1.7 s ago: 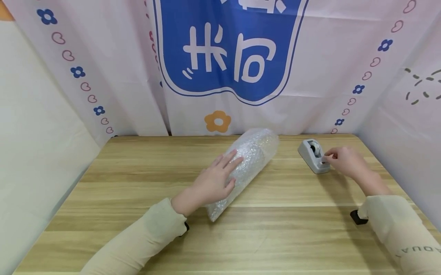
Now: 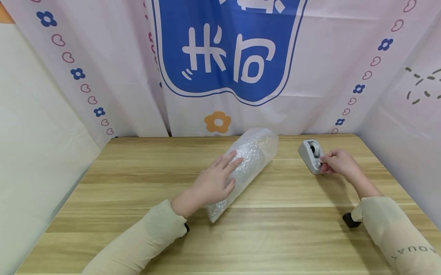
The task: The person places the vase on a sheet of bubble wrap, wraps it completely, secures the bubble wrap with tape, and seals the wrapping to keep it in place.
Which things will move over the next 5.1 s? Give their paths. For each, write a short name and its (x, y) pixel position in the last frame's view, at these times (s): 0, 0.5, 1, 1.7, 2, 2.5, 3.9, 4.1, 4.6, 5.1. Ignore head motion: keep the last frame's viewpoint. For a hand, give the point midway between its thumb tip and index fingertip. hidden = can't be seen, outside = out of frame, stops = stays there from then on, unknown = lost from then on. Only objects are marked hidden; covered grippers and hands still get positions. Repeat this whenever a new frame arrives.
piece of clear tape: hidden hidden (320, 165) (324, 169) (324, 170) (326, 178) (244, 159) (246, 161) stops
right hand: (314, 161) (316, 161) (318, 165) (319, 174) (321, 175) (317, 179) (240, 162) (244, 164) (243, 166) (243, 167)

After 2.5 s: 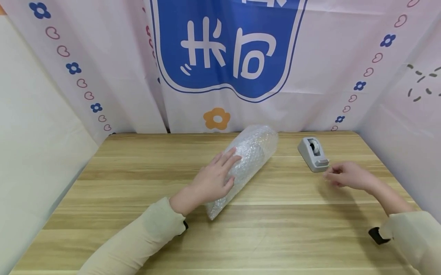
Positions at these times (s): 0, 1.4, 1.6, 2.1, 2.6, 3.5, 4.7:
piece of clear tape: (326, 176) (243, 156) (245, 159) (246, 160) (245, 162) (249, 167) hidden
right hand: (316, 177) (240, 160) (243, 162) (242, 163) (242, 165) (247, 170) unknown

